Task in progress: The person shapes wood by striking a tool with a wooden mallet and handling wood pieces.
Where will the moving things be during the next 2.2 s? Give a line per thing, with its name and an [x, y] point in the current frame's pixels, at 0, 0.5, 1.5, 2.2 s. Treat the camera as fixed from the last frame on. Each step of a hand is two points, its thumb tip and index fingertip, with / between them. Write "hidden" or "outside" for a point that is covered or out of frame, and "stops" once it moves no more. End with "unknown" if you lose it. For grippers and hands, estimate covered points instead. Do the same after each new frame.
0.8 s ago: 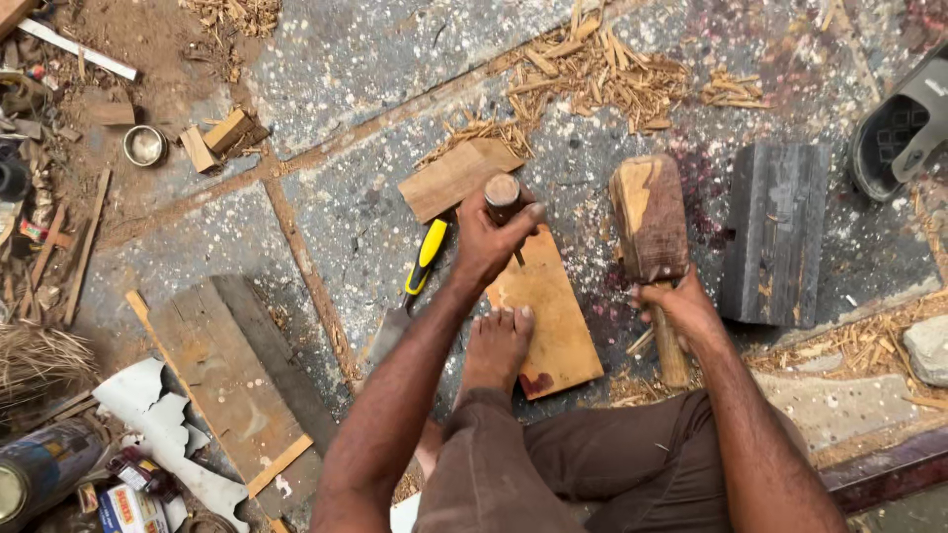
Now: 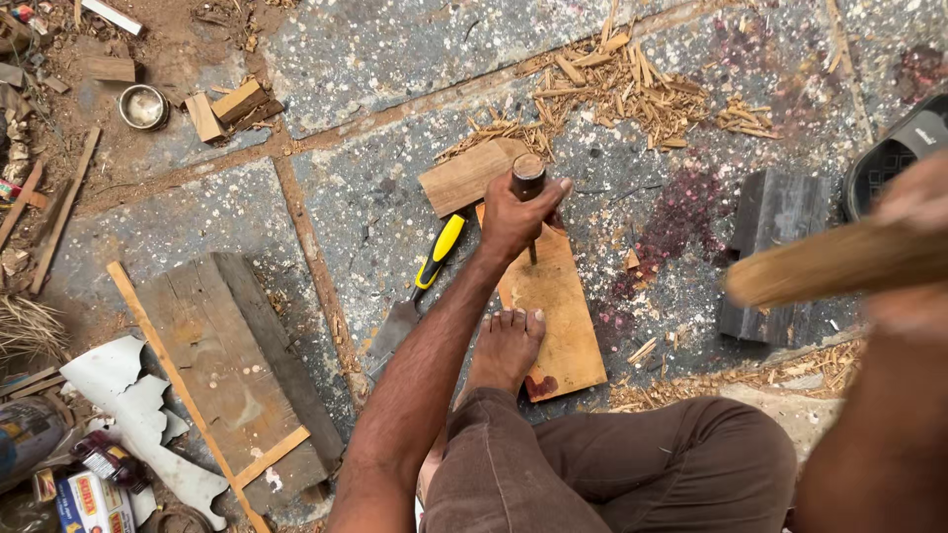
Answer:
wooden mallet: [844, 259] [599, 112] [659, 240] [662, 235]
wooden-handled chisel: [529, 192] [543, 191] [357, 239] [353, 251]
left hand: [570, 184]/[558, 190] [581, 193]/[567, 196] [393, 216]/[361, 207] [458, 198]/[447, 159]
right hand: [732, 244]/[802, 190] [648, 208]/[681, 69] [638, 292]/[678, 272] [594, 284]/[609, 247]

